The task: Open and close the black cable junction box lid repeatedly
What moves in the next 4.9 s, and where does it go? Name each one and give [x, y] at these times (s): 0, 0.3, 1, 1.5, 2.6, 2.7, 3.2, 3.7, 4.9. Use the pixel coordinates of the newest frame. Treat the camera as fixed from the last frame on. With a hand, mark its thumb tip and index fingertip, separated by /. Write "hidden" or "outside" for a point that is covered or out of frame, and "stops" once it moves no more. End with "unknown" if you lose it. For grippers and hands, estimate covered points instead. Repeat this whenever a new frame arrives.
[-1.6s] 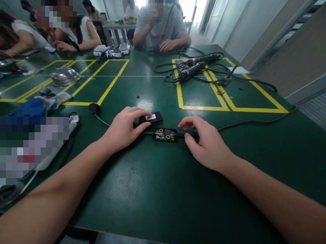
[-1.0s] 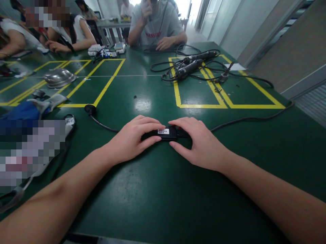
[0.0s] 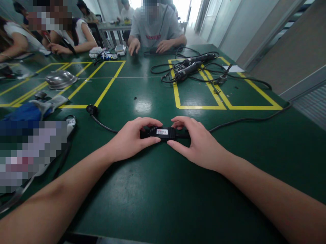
black junction box lid with white label: [163, 134] [163, 134] [150, 121] [150, 121] [150, 122] [150, 120] [164, 137] [164, 137] [147, 121]
left hand: [159, 139]/[163, 128] [160, 139]/[163, 129] [152, 133]/[149, 134] [152, 135]/[149, 138] [147, 126]/[150, 113] [148, 125]/[151, 115] [160, 140]/[166, 133] [161, 142]/[166, 134] [157, 138]/[154, 139]
right hand: [169, 141]/[169, 125] [169, 140]/[170, 126] [174, 137]/[174, 138] [176, 136]/[177, 138] [179, 139]/[177, 136] [181, 139]/[177, 132] [175, 145]/[168, 128] [169, 143]/[167, 135] [176, 139]/[176, 140]

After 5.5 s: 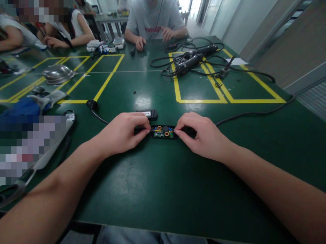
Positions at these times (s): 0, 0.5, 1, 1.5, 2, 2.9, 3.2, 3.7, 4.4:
black junction box lid with white label: [146, 115] [146, 116] [165, 129] [164, 126] [146, 115] [147, 115] [147, 115] [147, 115] [149, 121]
left hand: [148, 130]/[147, 134] [146, 120]/[150, 111] [161, 135]/[169, 131] [159, 130]/[164, 122] [148, 121]/[148, 118] [152, 131]/[152, 133] [148, 130]/[152, 131] [151, 128]/[153, 131] [153, 121]/[157, 119]
right hand: [176, 131]/[179, 136] [176, 133]/[171, 126] [167, 141]/[166, 126] [167, 138]/[166, 117] [174, 134]/[177, 133] [177, 131]/[176, 132] [178, 131]/[177, 132] [178, 130]/[178, 133] [178, 137]/[170, 114]

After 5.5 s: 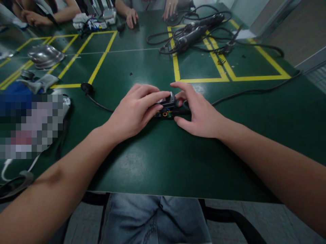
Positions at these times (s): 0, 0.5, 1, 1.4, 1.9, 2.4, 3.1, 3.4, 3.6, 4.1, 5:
black junction box lid with white label: [164, 101] [164, 109] [166, 103] [162, 110] [162, 111] [148, 92] [140, 97] [140, 97] [140, 97] [140, 97] [162, 113]
left hand: [159, 106]/[168, 96] [164, 114]/[170, 107] [164, 110]/[167, 102] [163, 115]/[168, 111] [163, 116]/[167, 105] [150, 99]/[151, 91] [151, 112]/[146, 114] [151, 113]/[147, 116] [152, 114]/[147, 115] [148, 111]/[145, 117] [162, 119]/[167, 110]
right hand: [175, 119]/[165, 88] [169, 119]/[164, 100] [168, 119]/[164, 100] [166, 119]/[163, 106] [165, 119]/[165, 110] [171, 115]/[168, 101] [172, 116]/[175, 114] [171, 117]/[173, 114] [174, 113]/[175, 112] [175, 111]/[177, 115] [164, 124]/[163, 105]

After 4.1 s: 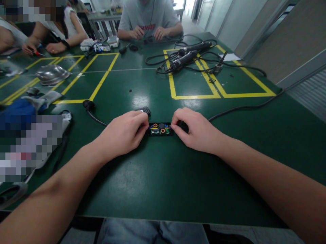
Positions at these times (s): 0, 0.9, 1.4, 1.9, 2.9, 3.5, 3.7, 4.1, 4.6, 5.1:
black junction box lid with white label: [140, 113] [160, 129] [161, 127] [161, 127] [145, 113] stops
left hand: [147, 126]/[144, 132] [160, 134]/[165, 125] [162, 133]/[167, 123] [161, 134]/[166, 120] [145, 116]/[144, 112] [154, 128]/[151, 130] [153, 128]/[149, 131] [151, 126]/[149, 132] [149, 127]/[149, 133] [146, 117]/[149, 108]
right hand: [173, 126]/[175, 130] [162, 139]/[161, 120] [164, 134]/[163, 126] [164, 134]/[165, 127] [169, 129]/[171, 128] [171, 129]/[173, 130] [170, 129]/[173, 130] [174, 126]/[175, 130] [173, 127]/[175, 132] [176, 123]/[178, 129]

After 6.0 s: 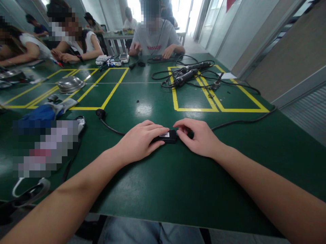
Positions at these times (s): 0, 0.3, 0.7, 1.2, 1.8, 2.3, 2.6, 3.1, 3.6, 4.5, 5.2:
left hand: [163, 142]/[170, 133] [162, 142]/[169, 130] [159, 143]/[166, 126] [159, 143]/[167, 131] stops
right hand: [177, 132]/[172, 131] [169, 144]/[169, 135] [170, 144]/[169, 134] [171, 143]/[167, 133] [172, 140]/[169, 133] [173, 139]/[170, 133] [172, 139]/[169, 134] [172, 141]/[169, 135] stops

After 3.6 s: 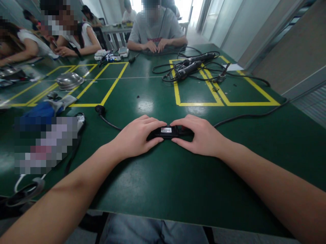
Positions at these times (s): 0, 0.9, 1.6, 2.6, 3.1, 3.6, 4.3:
black junction box lid with white label: [167, 131] [167, 131] [167, 131] [153, 116] stops
left hand: [162, 139]/[167, 128] [162, 139]/[167, 126] [162, 137]/[168, 127] [155, 128]/[153, 127] [156, 129]/[154, 127] [152, 127]/[154, 128] [153, 129]/[153, 132]
right hand: [173, 139]/[169, 130] [173, 138]/[169, 128] [172, 139]/[169, 125] [174, 133]/[175, 130] [175, 131]/[176, 131] [177, 129]/[178, 132] [176, 131]/[178, 134]

